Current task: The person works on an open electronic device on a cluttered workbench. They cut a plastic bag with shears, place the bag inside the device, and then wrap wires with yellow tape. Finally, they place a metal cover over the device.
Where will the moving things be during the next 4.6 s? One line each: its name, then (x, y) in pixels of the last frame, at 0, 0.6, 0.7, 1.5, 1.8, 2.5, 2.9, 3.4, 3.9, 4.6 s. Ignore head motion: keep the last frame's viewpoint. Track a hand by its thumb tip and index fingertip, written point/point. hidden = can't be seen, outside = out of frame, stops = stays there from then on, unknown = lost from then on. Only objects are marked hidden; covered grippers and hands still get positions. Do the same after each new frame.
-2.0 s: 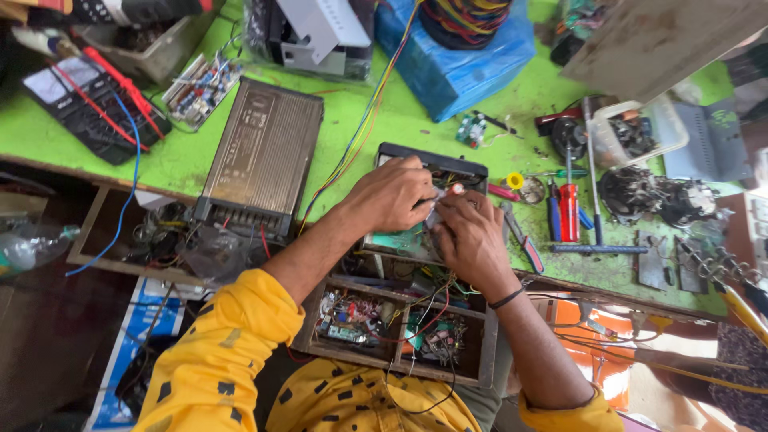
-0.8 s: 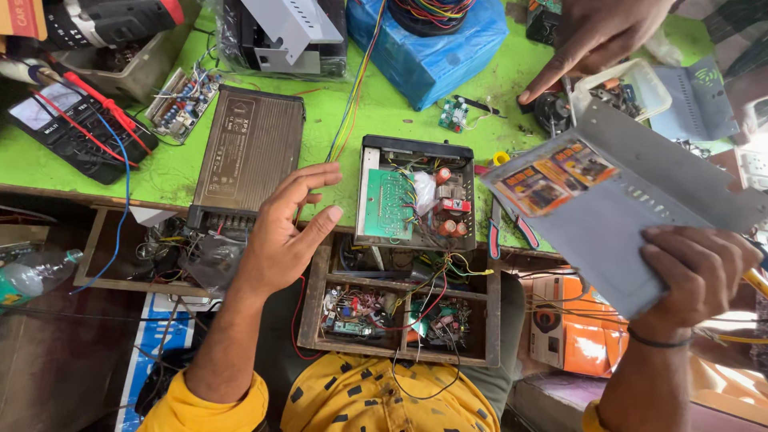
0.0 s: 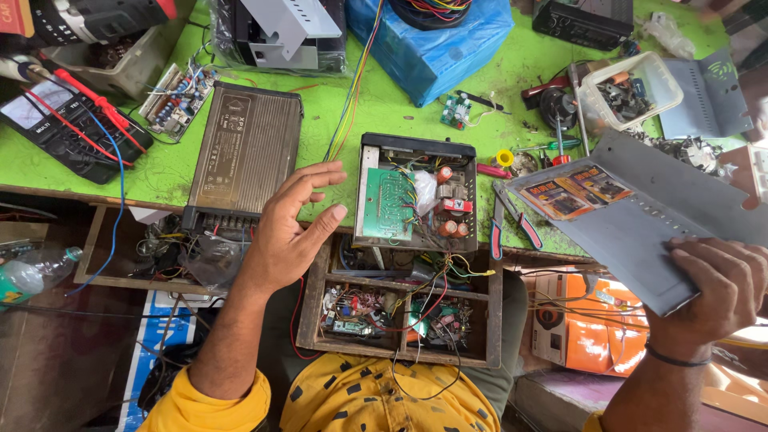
gray vented metal cover: (630, 216) (633, 258) (632, 266) (629, 297) (618, 325) (620, 319) (612, 310) (620, 312) (619, 316) (624, 320)
left hand: (343, 208)/(343, 176) (339, 225)/(339, 203) (339, 227)/(338, 205) (348, 233)/(347, 212) (352, 235)/(351, 214) (358, 239)/(352, 212) (384, 246)/(373, 206) (384, 246)/(373, 217) (388, 247)/(370, 223) (394, 245)/(371, 206)
right hand: (647, 252)/(675, 263) (674, 305)/(712, 290) (671, 319)/(705, 299) (667, 312)/(707, 287) (528, 171)/(485, 154) (446, 226)/(395, 199) (526, 174)/(514, 116) (672, 340)/(701, 303) (680, 343)/(706, 313) (690, 356)/(709, 335)

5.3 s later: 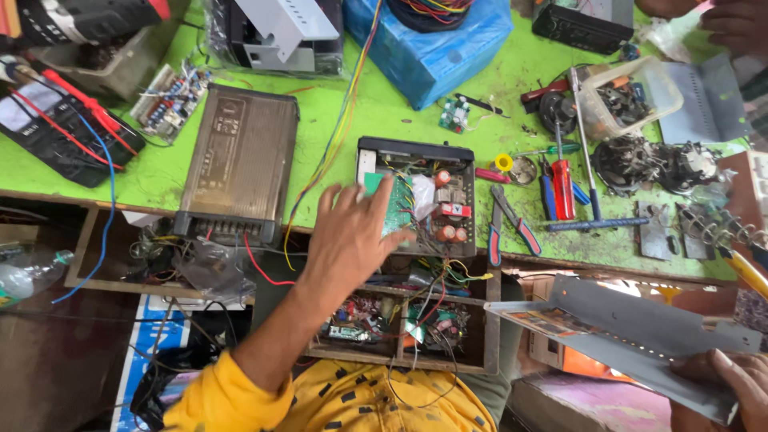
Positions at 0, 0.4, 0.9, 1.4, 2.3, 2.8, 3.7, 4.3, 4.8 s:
gray vented metal cover: (624, 330) (641, 357) (551, 285) (264, 188) (300, 168) (461, 214) (420, 199) stops
left hand: (417, 241)/(389, 173) (483, 192)/(488, 112) (431, 361)/(430, 277) (243, 308)/(231, 254) (263, 265)/(259, 233) (403, 260)/(413, 250) (395, 259)/(350, 216) (387, 251)/(350, 208) (372, 237)/(350, 208)
right hand: (690, 369)/(718, 352) (695, 403)/(742, 381) (596, 302)/(586, 275) (467, 282)/(491, 258) (439, 275)/(449, 273) (521, 266)/(532, 241) (453, 229)/(481, 203) (454, 259)/(485, 211) (449, 257)/(481, 210)

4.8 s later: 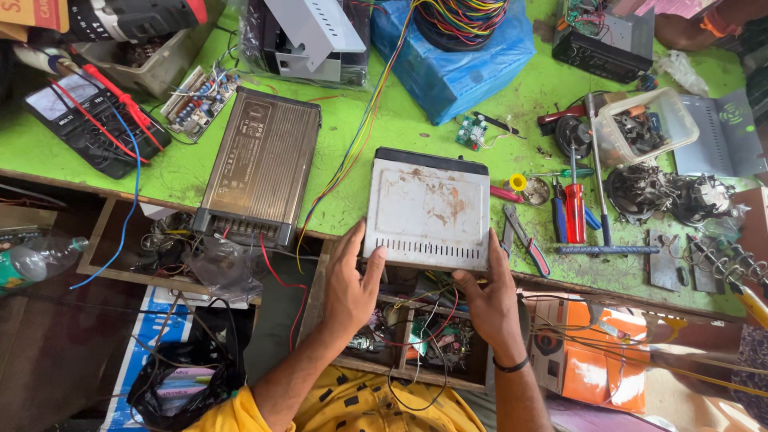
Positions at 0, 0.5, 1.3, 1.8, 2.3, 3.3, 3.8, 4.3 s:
gray vented metal cover: (427, 214) (429, 213) (429, 212) (425, 211) (416, 195) (462, 194) (465, 194) (468, 192)
black electronic device with circuit boards: (428, 206) (432, 208) (437, 204) (433, 210) (452, 201) (530, 196) (535, 193) (540, 188)
left hand: (383, 249)/(363, 218) (398, 264)/(358, 217) (430, 270)/(437, 242) (384, 234)/(368, 202) (409, 219)/(412, 173) (458, 222)/(436, 167) stops
right hand: (456, 273)/(492, 229) (465, 274)/(486, 258) (450, 291)/(458, 286) (476, 248)/(485, 222) (407, 265)/(425, 239) (505, 221)/(522, 209) (558, 236)/(562, 232) (615, 198)/(653, 189)

